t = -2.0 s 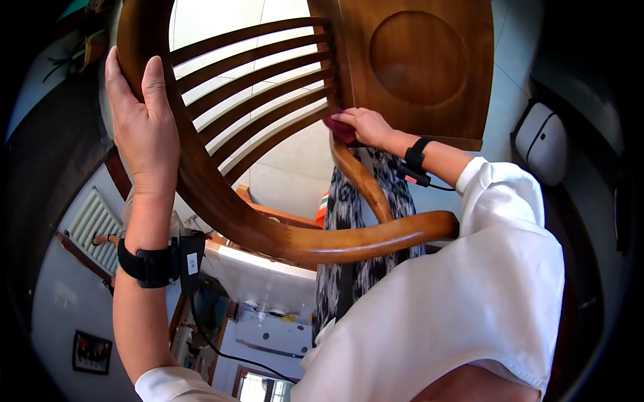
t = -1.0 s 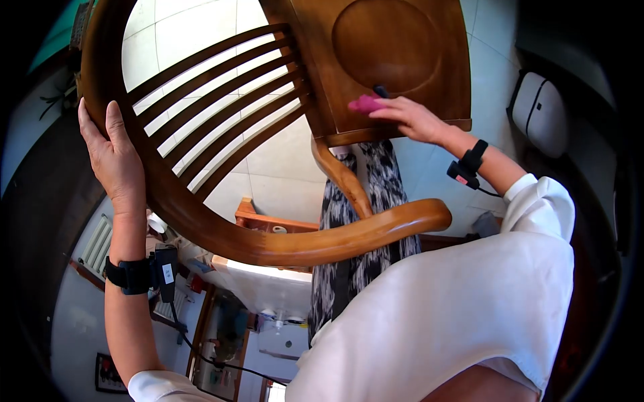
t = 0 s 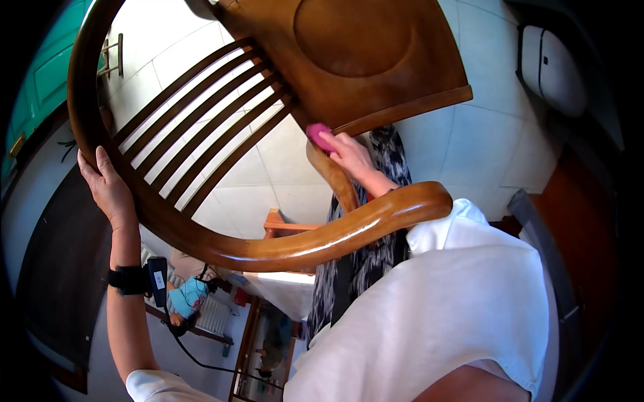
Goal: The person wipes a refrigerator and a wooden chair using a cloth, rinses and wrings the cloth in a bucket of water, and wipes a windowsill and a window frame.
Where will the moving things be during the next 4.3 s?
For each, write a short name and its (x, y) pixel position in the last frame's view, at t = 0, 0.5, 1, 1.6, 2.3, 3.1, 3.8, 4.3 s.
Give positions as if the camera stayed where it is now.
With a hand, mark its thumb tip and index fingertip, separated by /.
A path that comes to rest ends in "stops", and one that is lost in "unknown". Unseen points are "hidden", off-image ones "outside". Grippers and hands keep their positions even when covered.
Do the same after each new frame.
magenta cloth with black trim: (321, 137) (425, 92) (409, 96) (467, 246) (511, 238) (371, 370) (168, 291) hidden
left hand: (98, 148)/(81, 149) (96, 151)/(81, 149) (98, 150)/(83, 148) (111, 138)/(82, 135) (346, 286)/(316, 280) (365, 388)/(310, 339) (366, 308)/(345, 306) (381, 300)/(363, 298)
right hand: (332, 154)/(324, 136) (442, 107)/(435, 86) (428, 112)/(424, 91) (467, 252)/(479, 246) (517, 244)/(520, 233) (413, 388)/(380, 355) (216, 297)/(189, 311) unknown

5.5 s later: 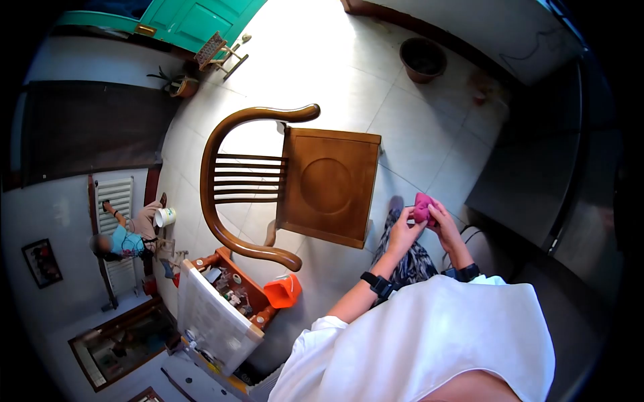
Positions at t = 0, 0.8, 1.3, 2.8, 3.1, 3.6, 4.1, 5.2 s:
magenta cloth with black trim: (422, 207) (448, 89) (436, 39) (426, 66) (424, 55) (421, 66) (421, 52) (425, 60)
left hand: (426, 222)/(417, 209) (448, 86)/(443, 89) (427, 41)/(423, 47) (376, 61)/(375, 64) (364, 79)/(363, 84) (388, 55)/(389, 61) (423, 66)/(425, 70) (420, 65)/(420, 67)
right hand: (431, 206)/(427, 199) (458, 97)/(454, 98) (453, 35)/(453, 37) (427, 62)/(424, 61) (434, 56)/(434, 57) (424, 67)/(423, 66) (425, 52)/(428, 54) (429, 50)/(428, 52)

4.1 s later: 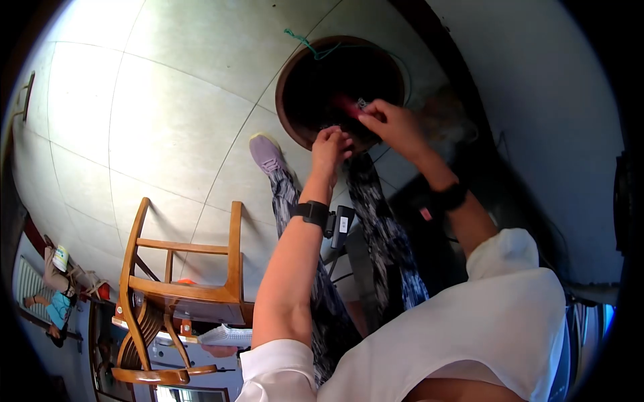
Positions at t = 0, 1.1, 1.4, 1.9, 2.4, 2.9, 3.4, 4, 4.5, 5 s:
magenta cloth with black trim: (349, 107) (350, 128) (363, 118) (362, 115) (354, 122) (362, 137) (366, 130) (372, 144) (373, 162) (375, 162)
left hand: (338, 129)/(340, 127) (333, 116)/(331, 108) (353, 121)/(356, 110) (370, 126)/(353, 108) (343, 115)/(354, 116) (353, 125)/(367, 129) (340, 105)/(347, 111) (431, 174)/(412, 167) (424, 218)/(400, 200) (423, 219)/(398, 201)
right hand: (363, 119)/(368, 117) (376, 131)/(373, 128) (362, 89)/(354, 89) (356, 94)/(353, 95) (363, 100)/(351, 90) (355, 129)/(353, 118) (382, 110)/(375, 117) (367, 115)/(369, 134) (347, 138)/(366, 154) (345, 147)/(364, 158)

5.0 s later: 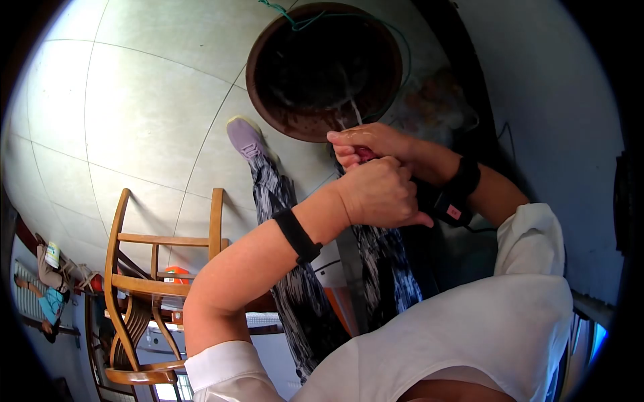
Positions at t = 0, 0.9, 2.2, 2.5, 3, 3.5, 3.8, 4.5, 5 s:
magenta cloth with black trim: (365, 155) (374, 185) outside outside outside hidden hidden hidden hidden
left hand: (422, 225)/(392, 203) (380, 184)/(356, 153) outside outside outside unknown
right hand: (329, 135)/(352, 149) (404, 160)/(387, 149) outside outside outside unknown

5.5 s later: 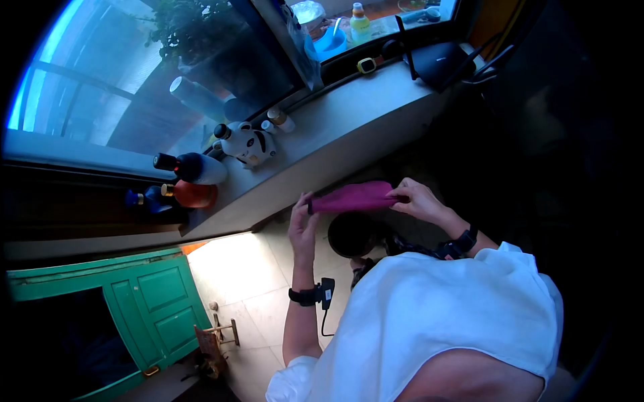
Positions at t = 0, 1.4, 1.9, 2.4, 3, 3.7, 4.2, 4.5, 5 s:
magenta cloth with black trim: (352, 198) (382, 95) (386, 81) (370, 92) (342, 121) (362, 109) (317, 137) (333, 131) (252, 186)
left hand: (318, 212)/(314, 204) (316, 255)/(313, 247) (308, 300)/(306, 294) (313, 304)/(308, 298) (306, 291)/(295, 282) (310, 311)/(300, 305) (297, 311)/(284, 302) (320, 350)/(311, 346) (325, 348)/(319, 345)
right hand: (395, 209)/(390, 192) (365, 112)/(369, 92) (378, 97)/(377, 80) (366, 110)/(361, 91) (346, 138)/(338, 121) (368, 131)/(356, 110) (332, 151)/(310, 144) (342, 146)/(326, 134) (265, 192)/(245, 186)

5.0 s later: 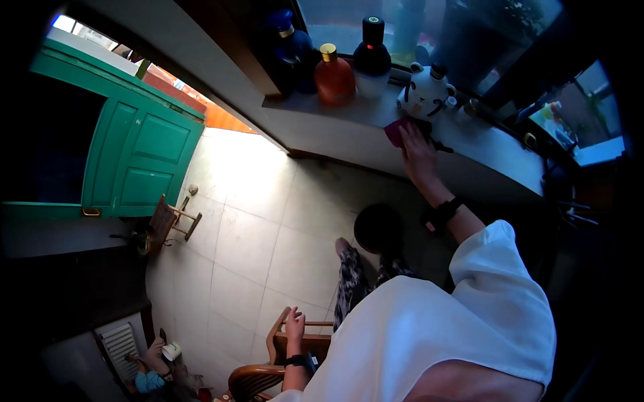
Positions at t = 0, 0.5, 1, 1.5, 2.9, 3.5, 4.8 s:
magenta cloth with black trim: (406, 132) (313, 118) (309, 108) (450, 148) (317, 122) (252, 151) (195, 14)
left hand: (303, 314)/(296, 307) (305, 329)/(298, 322) (298, 329)/(292, 324) (307, 315)/(302, 308) (293, 337)/(290, 333) (271, 307)/(267, 301) (188, 195)/(183, 177)
right hand: (407, 147)/(402, 126) (317, 131)/(306, 117) (318, 124)/(304, 111) (453, 167)/(443, 151) (318, 111)/(317, 107) (253, 132)/(252, 138) (187, 38)/outside

